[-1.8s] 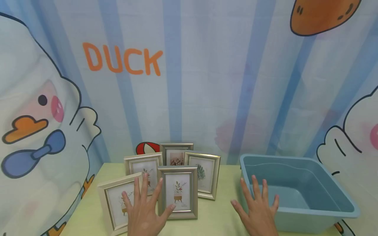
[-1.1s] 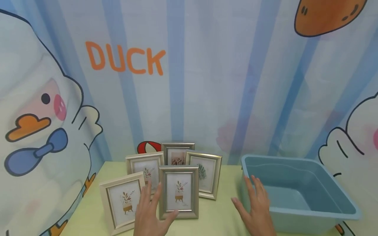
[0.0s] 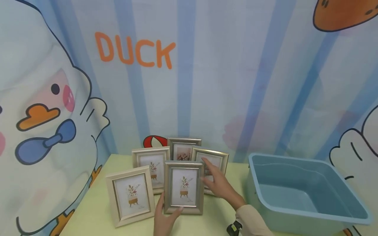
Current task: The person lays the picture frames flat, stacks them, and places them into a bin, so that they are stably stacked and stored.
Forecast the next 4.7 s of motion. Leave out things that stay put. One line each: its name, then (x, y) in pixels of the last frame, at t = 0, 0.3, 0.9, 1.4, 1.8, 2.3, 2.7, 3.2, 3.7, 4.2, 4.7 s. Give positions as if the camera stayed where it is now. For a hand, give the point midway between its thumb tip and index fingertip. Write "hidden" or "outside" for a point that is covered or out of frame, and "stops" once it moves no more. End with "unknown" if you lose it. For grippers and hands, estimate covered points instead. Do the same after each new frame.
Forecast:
silver picture frame with potted plant print: (184, 187) (184, 188) (190, 187) (193, 190) (195, 197) (197, 206) (200, 208) (201, 205) (205, 206) (206, 211) (205, 212)
left hand: (174, 193) (172, 192) (166, 194) (174, 196) (174, 195) (176, 197) (178, 198) (179, 194) (183, 188) (183, 191) (183, 197)
right hand: (200, 163) (197, 163) (205, 166) (216, 174) (216, 186) (214, 188) (215, 194) (217, 197) (219, 197) (221, 201) (224, 203)

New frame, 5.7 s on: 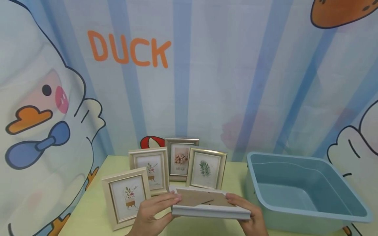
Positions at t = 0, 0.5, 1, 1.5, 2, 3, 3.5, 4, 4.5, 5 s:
silver picture frame with potted plant print: (208, 204) (207, 202) (203, 199) (202, 203) (201, 207) (202, 224) (201, 231) (200, 229) stops
left hand: (180, 199) (179, 193) (175, 183) (173, 181) (172, 177) (173, 204) (174, 213) stops
right hand: (226, 197) (224, 197) (234, 190) (229, 190) (228, 193) (230, 214) unknown

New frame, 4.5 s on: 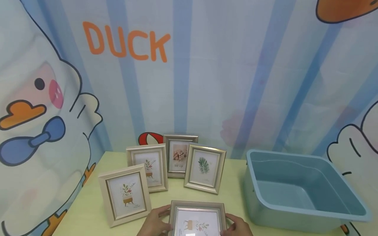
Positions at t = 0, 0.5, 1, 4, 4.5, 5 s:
cream picture frame with potted plant print: (126, 195) (126, 195) (126, 195) (132, 195) (139, 193) (147, 194)
right hand: (220, 215) (219, 215) (219, 216) (155, 173) (164, 175) (174, 175)

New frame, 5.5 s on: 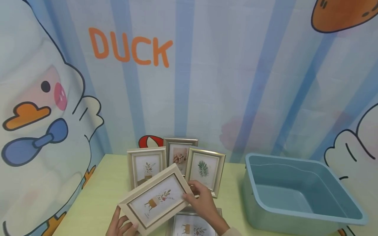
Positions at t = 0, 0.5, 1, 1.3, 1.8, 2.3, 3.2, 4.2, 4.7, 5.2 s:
cream picture frame with potted plant print: (157, 200) (164, 203) (168, 206) (169, 207) (170, 208) (179, 210) (186, 217) (191, 210) (186, 205) (184, 206)
left hand: (135, 203) (138, 204) (140, 207) (142, 208) (143, 209) (152, 204) (164, 201) (163, 201) (161, 192) (160, 189)
right hand: (183, 184) (182, 180) (185, 188) (186, 189) (186, 191) (194, 195) (205, 202) (205, 198) (212, 192) (212, 192)

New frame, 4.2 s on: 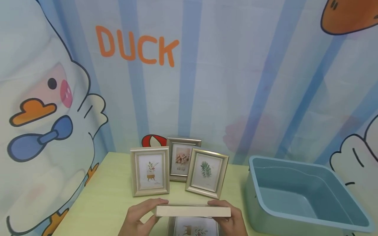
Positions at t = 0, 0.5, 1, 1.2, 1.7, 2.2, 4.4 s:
cream picture frame with potted plant print: (193, 211) (188, 206) (186, 207) (186, 208) (185, 209) (189, 210) (196, 227)
left hand: (166, 201) (164, 192) (162, 189) (162, 189) (158, 184) (162, 191) (173, 215)
right hand: (207, 200) (214, 193) (214, 193) (214, 195) (214, 200) (217, 202) (218, 223)

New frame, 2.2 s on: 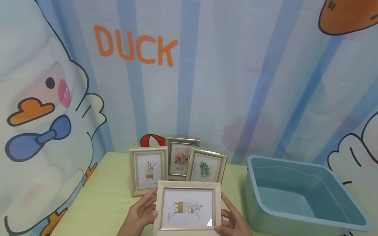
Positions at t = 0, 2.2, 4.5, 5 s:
cream picture frame with potted plant print: (188, 209) (195, 227) stops
left hand: (160, 191) (171, 214) stops
right hand: (216, 202) (217, 222) unknown

